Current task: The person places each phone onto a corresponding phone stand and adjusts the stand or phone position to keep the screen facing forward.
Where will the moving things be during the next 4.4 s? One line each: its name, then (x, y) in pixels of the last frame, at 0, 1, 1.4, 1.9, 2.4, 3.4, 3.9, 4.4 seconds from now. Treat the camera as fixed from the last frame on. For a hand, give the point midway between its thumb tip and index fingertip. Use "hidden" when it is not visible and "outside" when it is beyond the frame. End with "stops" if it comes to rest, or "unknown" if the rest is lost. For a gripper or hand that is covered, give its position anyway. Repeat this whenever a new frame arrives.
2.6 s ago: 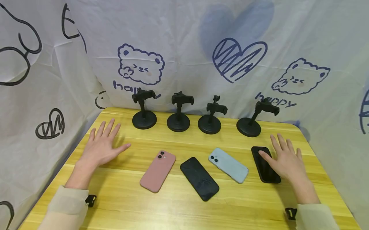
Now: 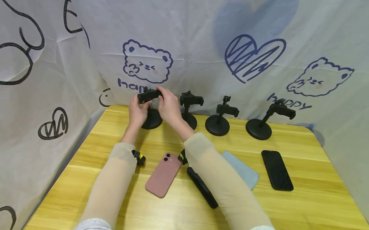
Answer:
black phone stand: (150, 111) (157, 117) stops
left hand: (149, 100) (158, 105) (158, 106) (143, 101) (136, 98) (145, 103) stops
right hand: (158, 92) (163, 101) (164, 102) (164, 102) (163, 102) (164, 105) (173, 122) (168, 157)

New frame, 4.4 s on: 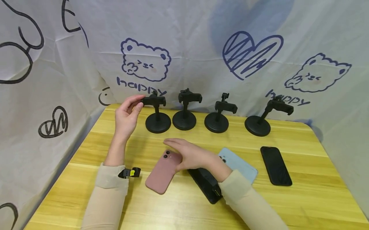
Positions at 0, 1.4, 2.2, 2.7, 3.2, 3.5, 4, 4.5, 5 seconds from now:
pink phone: (164, 172) (163, 172) (176, 150) (183, 138) (187, 134) (188, 133) (191, 130) (193, 128) (193, 128)
left hand: (143, 100) (143, 101) (143, 100) (143, 101) (142, 99) (142, 97) (167, 105) (183, 119) (184, 123)
right hand: (168, 154) (165, 167) (176, 147) (184, 137) (187, 133) (188, 132) (191, 129) (194, 127) (194, 126)

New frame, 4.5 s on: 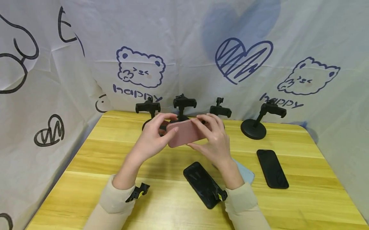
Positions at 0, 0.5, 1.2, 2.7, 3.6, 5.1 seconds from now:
pink phone: (187, 132) (187, 132) (186, 123) (198, 125) (204, 123) (196, 118)
left hand: (177, 123) (179, 127) (178, 122) (191, 132) (191, 130) (187, 126)
right hand: (188, 131) (189, 130) (190, 125) (208, 114) (213, 112) (203, 118)

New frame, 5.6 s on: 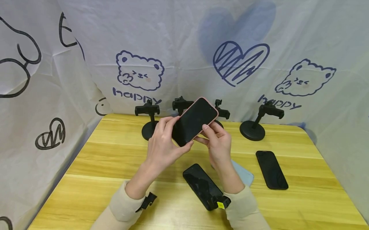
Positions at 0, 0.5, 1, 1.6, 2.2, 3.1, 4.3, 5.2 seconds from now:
pink phone: (195, 122) (196, 122) (193, 131) (190, 131) (182, 127) (169, 95) (152, 89) (152, 90)
left hand: (185, 129) (182, 124) (180, 125) (177, 129) (170, 123) (137, 104) (138, 109) (138, 109)
right hand: (200, 122) (203, 122) (200, 127) (197, 129) (185, 127) (173, 99) (157, 91) (157, 94)

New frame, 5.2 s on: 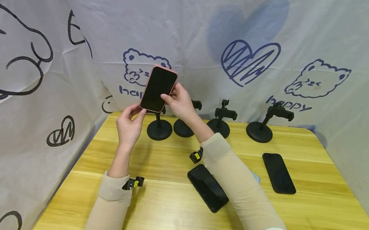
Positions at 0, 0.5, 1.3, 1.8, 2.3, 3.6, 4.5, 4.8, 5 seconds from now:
pink phone: (159, 89) (159, 89) (158, 90) (158, 91) (155, 91) (150, 94) stops
right hand: (163, 92) (164, 92) (163, 94) (163, 94) (161, 95) (156, 96) stops

